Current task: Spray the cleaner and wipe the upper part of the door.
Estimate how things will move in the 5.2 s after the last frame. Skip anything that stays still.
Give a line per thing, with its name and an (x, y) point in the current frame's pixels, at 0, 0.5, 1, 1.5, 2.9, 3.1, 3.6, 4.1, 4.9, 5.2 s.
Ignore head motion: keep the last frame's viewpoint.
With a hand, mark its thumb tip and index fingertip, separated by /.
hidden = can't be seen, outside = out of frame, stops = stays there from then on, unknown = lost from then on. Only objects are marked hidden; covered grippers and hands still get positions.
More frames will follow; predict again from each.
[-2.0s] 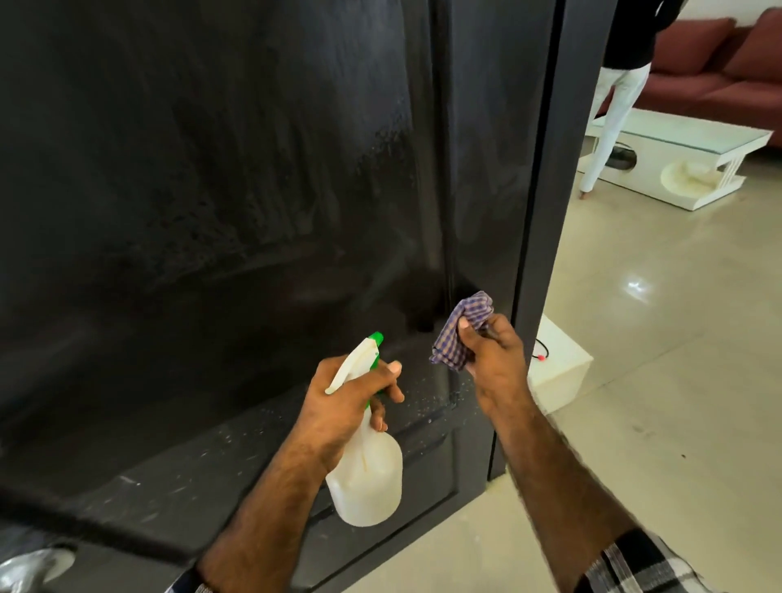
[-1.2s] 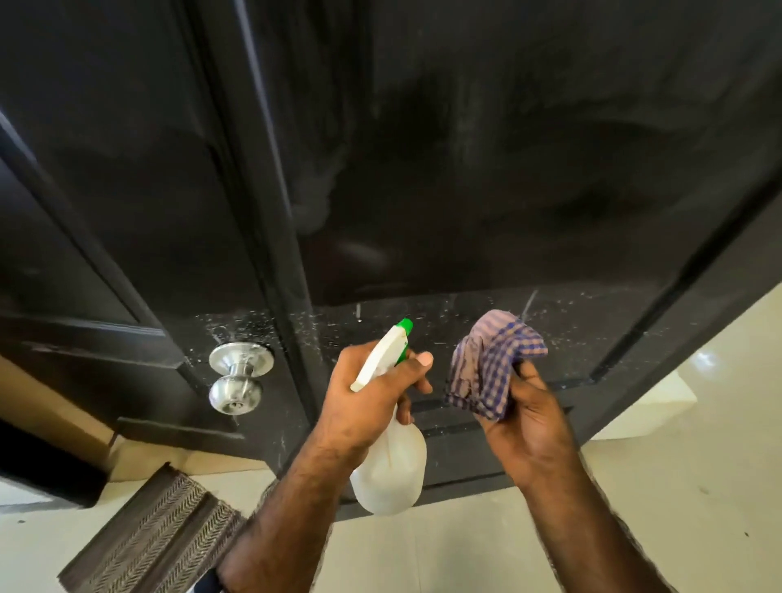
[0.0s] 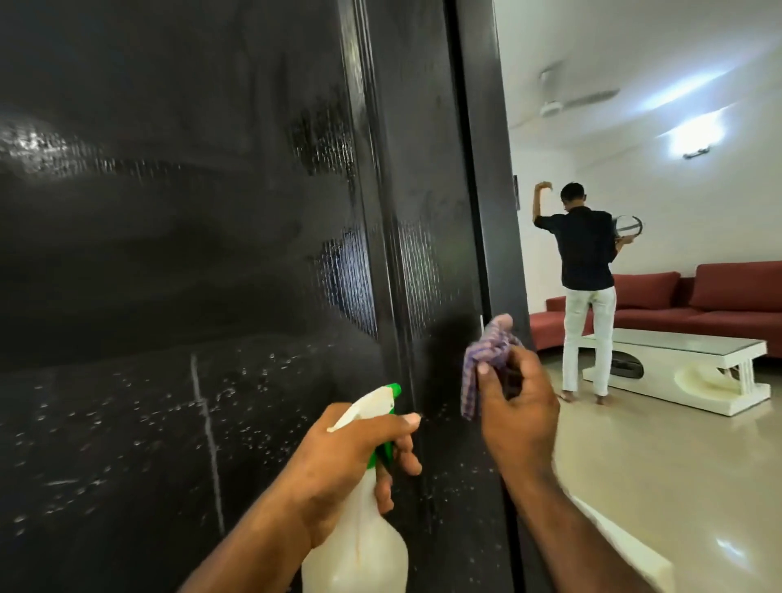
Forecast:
white spray bottle with green nozzle: (358, 514) (279, 515) (342, 502) (296, 508) (273, 543) (248, 583) outside outside outside outside
purple checkered cloth: (487, 361) (467, 357) (467, 346) (405, 337) (410, 426) (423, 367) (353, 415) (332, 372) (171, 473) (259, 332)
left hand: (415, 420)/(405, 436) (337, 424)/(336, 445) (390, 395)/(384, 411) (346, 394)/(344, 415) (321, 425)/(307, 419) (300, 464)/(283, 444) (221, 466)/(220, 488) (176, 474)/(173, 503) (72, 495)/(69, 526) (48, 511)/(51, 540)
right hand: (482, 360)/(491, 345) (472, 371)/(469, 349) (467, 351)/(471, 329) (408, 352)/(412, 332) (404, 443)/(409, 416) (416, 370)/(425, 351) (371, 408)/(359, 392) (357, 381)/(339, 361) (216, 470)/(185, 453) (276, 360)/(259, 332)

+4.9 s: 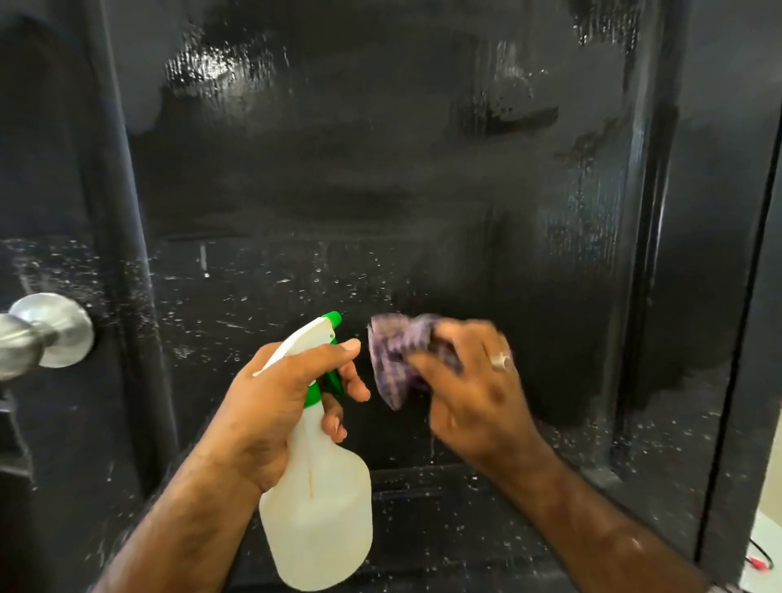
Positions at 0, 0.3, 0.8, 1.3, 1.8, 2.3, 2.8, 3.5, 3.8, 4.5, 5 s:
white spray bottle with green nozzle: (314, 465) (298, 472) (259, 491) (208, 484) (127, 501) (79, 500) (40, 559) outside outside outside outside
purple checkered cloth: (406, 355) (495, 237) (475, 232) (385, 290) (313, 281) (300, 280) (244, 222) (153, 345) (131, 292) (126, 421) (130, 394)
left hand: (363, 349)/(356, 373) (343, 357)/(340, 381) (319, 395)/(297, 401) (254, 380)/(256, 411) (182, 417)/(183, 399) (141, 402)/(148, 410) (101, 439)/(91, 428) (24, 470)/(25, 456) (9, 449)/(24, 431) outside outside
right hand: (442, 361)/(418, 340) (510, 269)/(494, 237) (497, 255)/(492, 228) (419, 299)/(401, 273) (352, 302)/(330, 277) (306, 318)/(299, 273) (252, 255)/(249, 217) (192, 360)/(161, 347) (151, 324)/(145, 301) (142, 442)/(123, 415) (156, 422)/(143, 385)

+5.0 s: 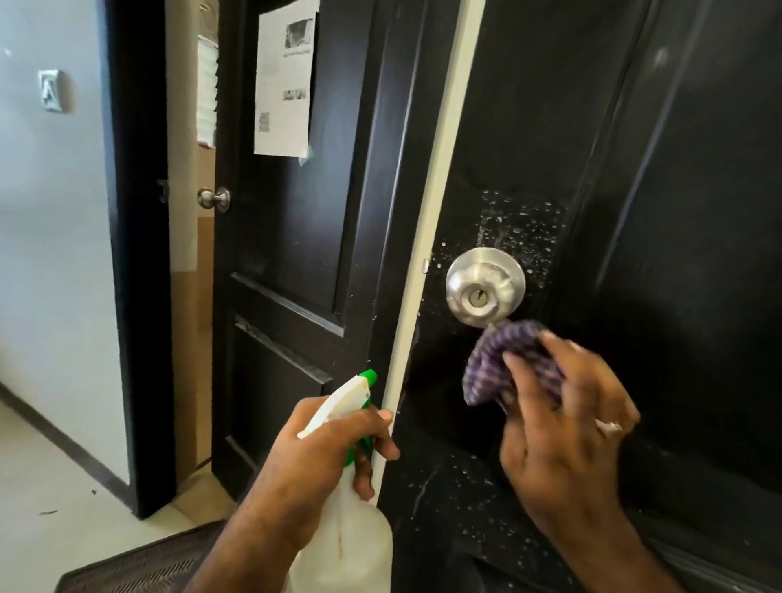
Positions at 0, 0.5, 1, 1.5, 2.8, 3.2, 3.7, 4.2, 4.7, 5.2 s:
white spray bottle with green nozzle: (343, 510) (330, 510) (306, 538) outside outside outside (433, 591) (403, 562) (372, 530) (403, 571)
purple checkered cloth: (508, 363) (489, 376) (414, 492) outside (536, 494) (536, 427) (666, 422) (533, 398) (437, 384) (527, 411)
left hand: (389, 414)/(358, 393) (378, 412)/(347, 389) (360, 465)/(344, 435) outside (508, 563)/(487, 537) (482, 513)/(486, 517) (485, 506)/(466, 490) (450, 476)/(435, 460) (416, 446)/(418, 441) (451, 480)/(445, 469)
right hand: (530, 402)/(528, 360) (503, 405)/(496, 363) (427, 524)/(412, 485) outside (546, 547)/(538, 490) (510, 459)/(542, 414) (603, 447)/(649, 407) (538, 430)/(537, 380) (454, 432)/(440, 379) (532, 443)/(548, 394)

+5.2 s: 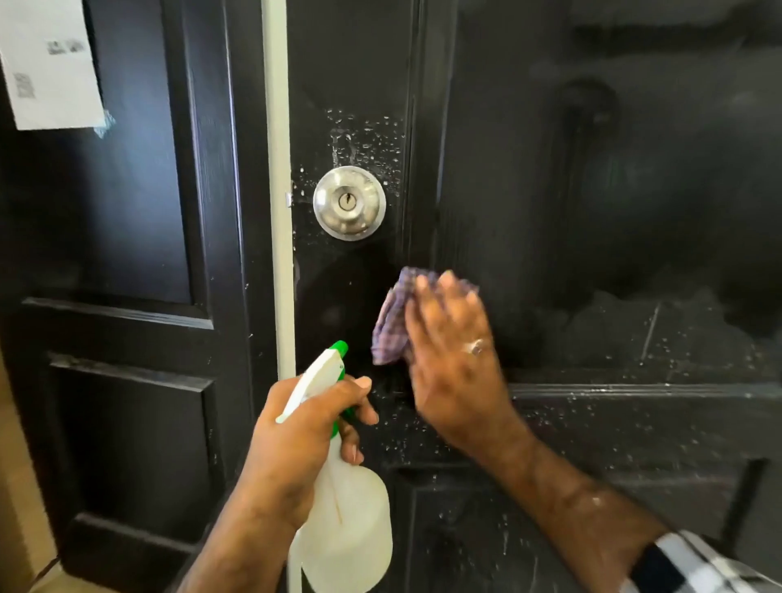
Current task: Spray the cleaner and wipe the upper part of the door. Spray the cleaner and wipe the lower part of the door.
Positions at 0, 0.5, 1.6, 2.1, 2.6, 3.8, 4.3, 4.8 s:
white spray bottle with green nozzle: (341, 482) (375, 511) (673, 494) hidden hidden outside (765, 541) outside
purple checkered cloth: (412, 313) (541, 306) outside hidden hidden outside outside (693, 588)
left hand: (364, 384)/(356, 382) (426, 426)/(397, 410) (741, 429)/(676, 412) unknown
right hand: (422, 340)/(425, 291) (504, 353)/(534, 311) outside unknown

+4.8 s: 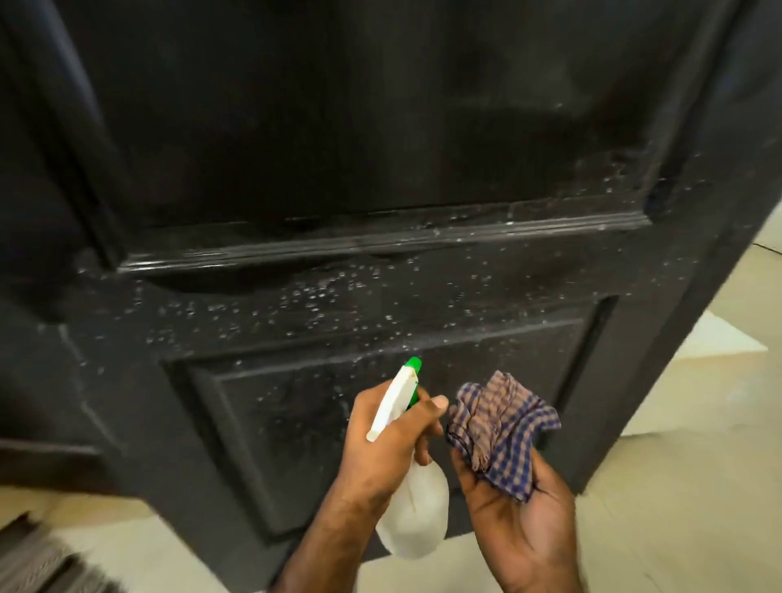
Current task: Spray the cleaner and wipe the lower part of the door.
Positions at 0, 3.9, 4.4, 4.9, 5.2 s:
white spray bottle with green nozzle: (409, 471) (492, 584) (532, 446) (569, 364) (555, 310)
purple checkered cloth: (500, 432) hidden hidden (681, 227) (731, 215)
left hand: (441, 405)/(437, 401) (538, 521)/(506, 499) (581, 394)/(552, 368) (636, 290)/(598, 274) (628, 231)/(583, 231)

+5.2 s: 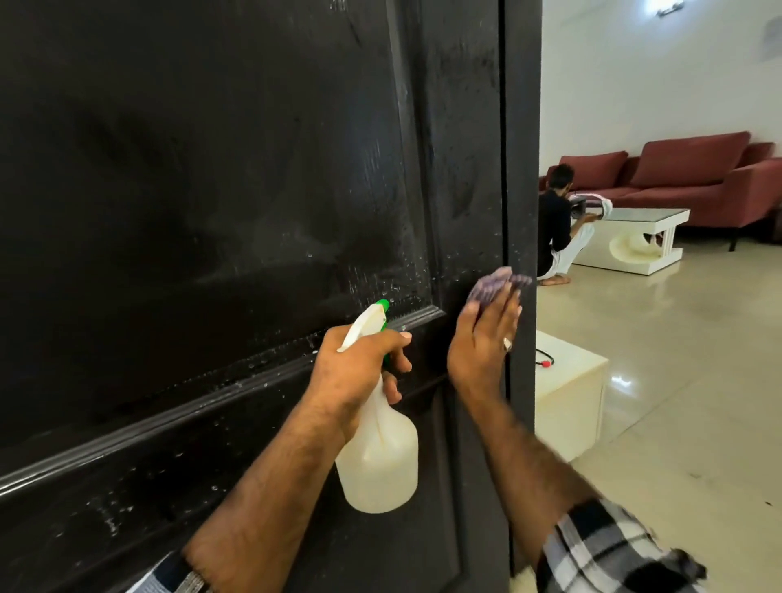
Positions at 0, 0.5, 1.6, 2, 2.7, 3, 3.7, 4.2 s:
white spray bottle with green nozzle: (376, 421) (379, 398) (327, 351) (307, 302) (361, 193) (289, 289) (63, 442) (119, 466)
purple checkered cloth: (496, 290) (498, 301) (435, 214) (487, 183) (428, 56) (410, 131) (256, 331) (351, 290)
left hand: (406, 336)/(385, 337) (411, 304)/(376, 292) (361, 239)/(320, 230) (340, 183)/(327, 196) (393, 77)/(390, 109) (322, 172)/(314, 186) (97, 301)/(86, 290) (149, 334)/(116, 314)
right hand: (480, 305)/(513, 286) (468, 287)/(502, 276) (418, 246)/(435, 195) (456, 199)/(495, 177) (407, 92)/(433, 25) (388, 178)/(410, 117) (279, 339)/(264, 284) (338, 323)/(352, 266)

